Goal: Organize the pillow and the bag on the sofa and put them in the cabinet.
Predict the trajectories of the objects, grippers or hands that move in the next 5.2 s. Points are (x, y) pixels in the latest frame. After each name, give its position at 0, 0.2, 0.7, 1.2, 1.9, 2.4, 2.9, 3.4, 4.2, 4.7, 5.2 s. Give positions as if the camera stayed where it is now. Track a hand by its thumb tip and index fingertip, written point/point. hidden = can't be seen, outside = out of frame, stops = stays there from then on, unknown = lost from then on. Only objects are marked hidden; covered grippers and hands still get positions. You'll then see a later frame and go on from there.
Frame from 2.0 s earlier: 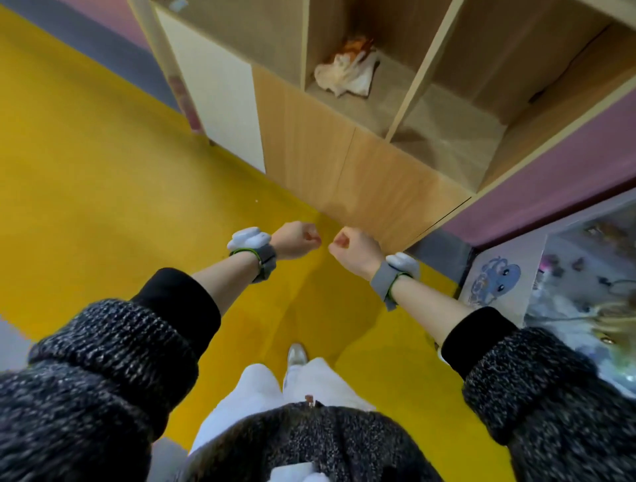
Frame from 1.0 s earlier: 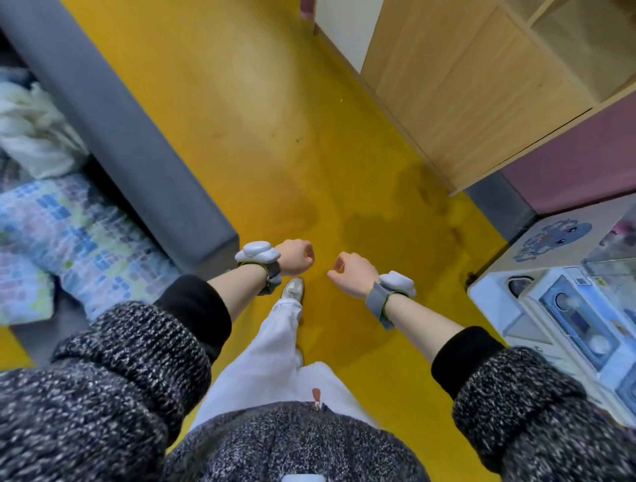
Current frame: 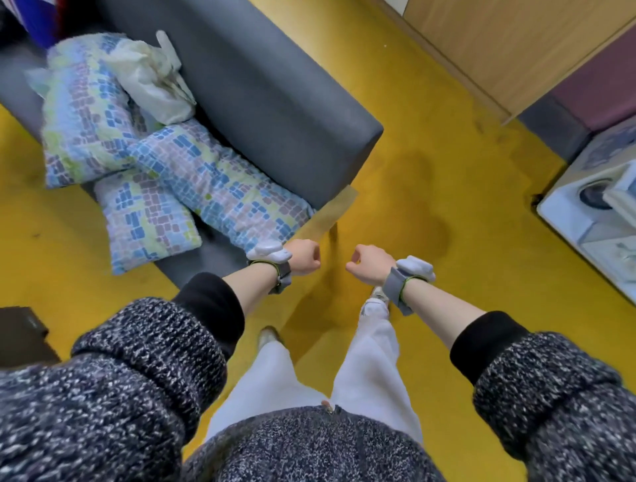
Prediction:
cream cloth tote bag: (152, 80) (152, 80) (152, 80) (152, 80) (152, 80) (152, 80) (152, 80) (154, 76) (155, 82) (177, 93) (188, 149)
blue and green mosaic pillow: (87, 114) (87, 114) (87, 114) (87, 114) (87, 114) (87, 114) (87, 114) (102, 123) (88, 113) (79, 89) (83, 82)
left hand: (318, 260)/(313, 262) (277, 284)/(273, 283) (263, 267)/(262, 270) (176, 226)/(190, 225) (64, 162)/(60, 166) (90, 124)/(85, 130) (107, 105)/(102, 109) (103, 99)/(130, 97) (84, 88)/(78, 85) (74, 68)/(71, 71) (70, 59)/(70, 64)
right hand: (347, 263)/(355, 266) (308, 279)/(317, 281) (284, 275)/(293, 277) (205, 237)/(199, 240) (90, 163)/(78, 164) (111, 130)/(102, 128) (112, 107)/(117, 111) (110, 58)/(144, 50) (117, 48)/(134, 56) (132, 23)/(136, 29) (118, 113)/(137, 123)

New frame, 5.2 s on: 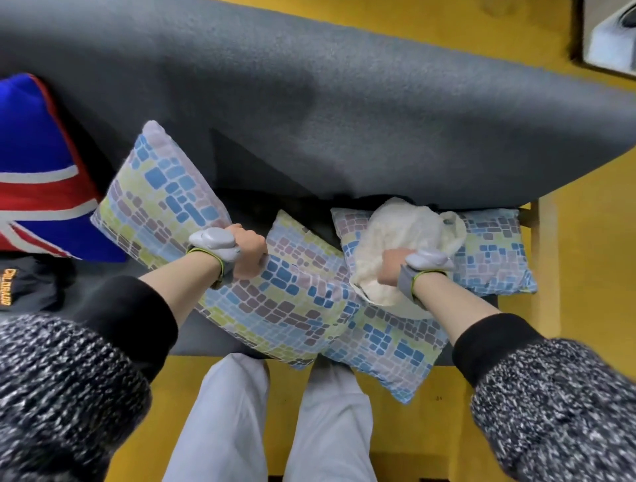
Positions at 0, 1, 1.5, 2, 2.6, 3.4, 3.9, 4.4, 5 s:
blue and green mosaic pillow: (234, 266) (254, 183) (260, 180) (268, 182) stops
small clear box of green beads: (158, 302) (158, 302) (169, 297) (179, 292) (195, 259) (164, 259) (171, 244) (242, 259) (473, 348)
black Colorado baseball cap: (33, 285) (33, 285) (33, 285) (33, 285) (33, 285) (33, 285) (142, 286) (234, 302) (379, 348)
left hand: (263, 260)/(253, 265) (209, 211)/(213, 191) (179, 299)/(176, 283) (174, 306)/(163, 285) (206, 244)/(195, 247) (77, 308)/(52, 306) (129, 285)/(120, 282) (217, 298)/(213, 299) (420, 325)/(411, 328)
right hand: (381, 276)/(388, 268) (281, 210)/(277, 190) (269, 211)/(271, 188) (267, 218)/(271, 186) (202, 276)/(200, 236) (170, 274)/(176, 245) (178, 261)/(188, 230) (244, 277)/(254, 234) (460, 359)/(468, 314)

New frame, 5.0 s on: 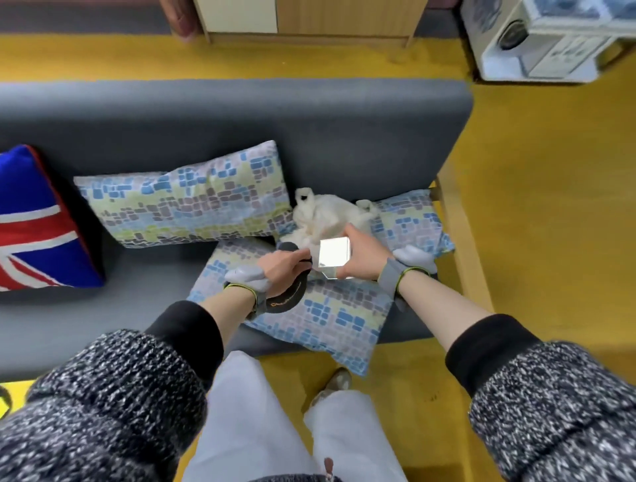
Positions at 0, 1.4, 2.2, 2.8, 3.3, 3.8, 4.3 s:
small clear box of green beads: (334, 256) outside outside outside outside outside outside
black Colorado baseball cap: (286, 288) (516, 219) (635, 143) (573, 20) outside outside outside
left hand: (309, 260)/(305, 265) (554, 192)/(541, 185) outside outside outside outside outside
right hand: (335, 274)/(341, 242) outside outside outside outside outside outside

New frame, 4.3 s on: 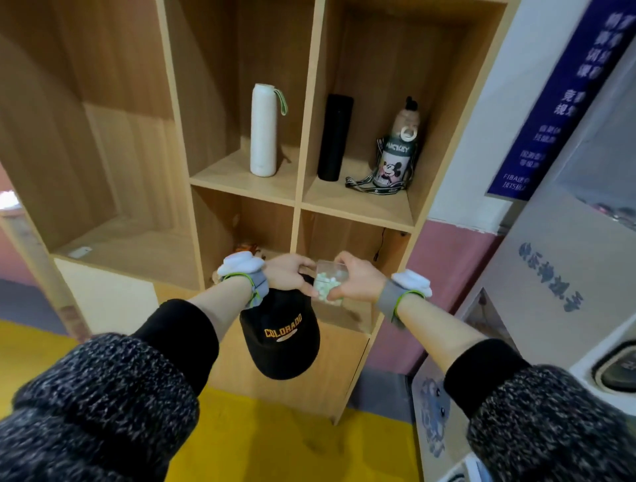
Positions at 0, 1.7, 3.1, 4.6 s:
small clear box of green beads: (329, 281) (346, 194) stops
black Colorado baseball cap: (281, 333) (298, 276) (336, 300) (334, 285)
left hand: (320, 291)/(322, 268) (325, 232)/(324, 225) (329, 257)/(327, 253) (341, 400)/(339, 395)
right hand: (326, 296)/(334, 269) (323, 220)/(316, 213) (352, 266)/(350, 266) (365, 404)/(365, 399)

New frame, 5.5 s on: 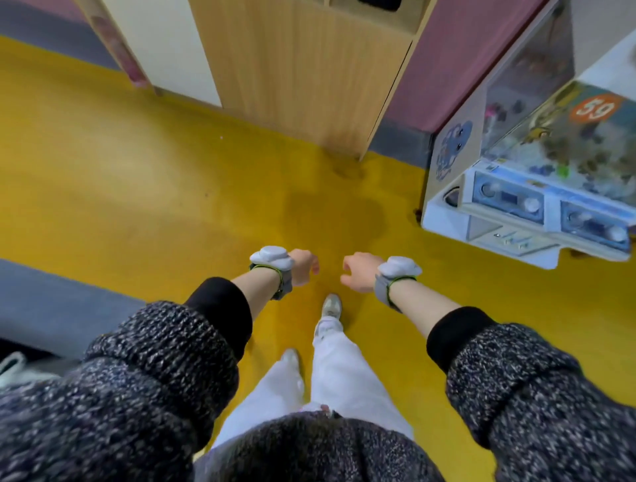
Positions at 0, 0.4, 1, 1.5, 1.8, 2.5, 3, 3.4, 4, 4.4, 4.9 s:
cream cloth tote bag: (18, 373) (18, 373) (18, 373) (18, 373) (18, 373) (18, 373) (46, 422) (70, 411) (23, 467) outside outside
left hand: (299, 269)/(313, 267) (254, 368)/(267, 355) outside outside outside outside outside outside outside outside outside
right hand: (341, 277)/(348, 270) (301, 364)/(308, 351) outside outside outside outside outside outside/(6, 428) outside outside outside

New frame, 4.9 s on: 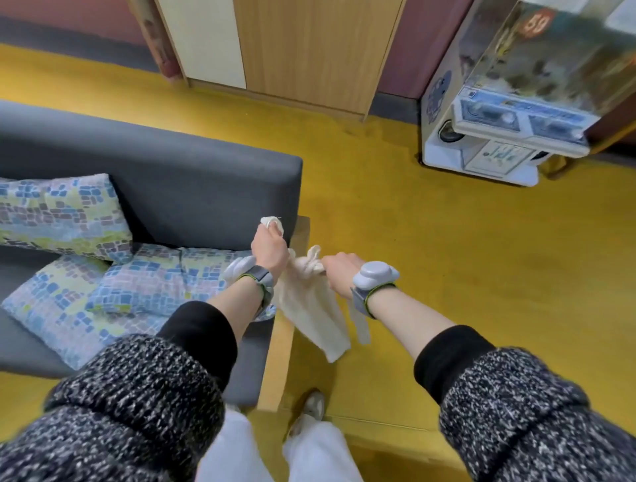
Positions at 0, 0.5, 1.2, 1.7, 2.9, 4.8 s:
cream cloth tote bag: (311, 303) (393, 264) (421, 148) (397, 68) outside outside
left hand: (270, 221)/(273, 234) (361, 162)/(367, 181) (454, 41)/(447, 60) outside outside outside
right hand: (335, 268)/(329, 267) (430, 225)/(430, 226) (417, 111)/(421, 102) (391, 26)/(397, 17) outside outside

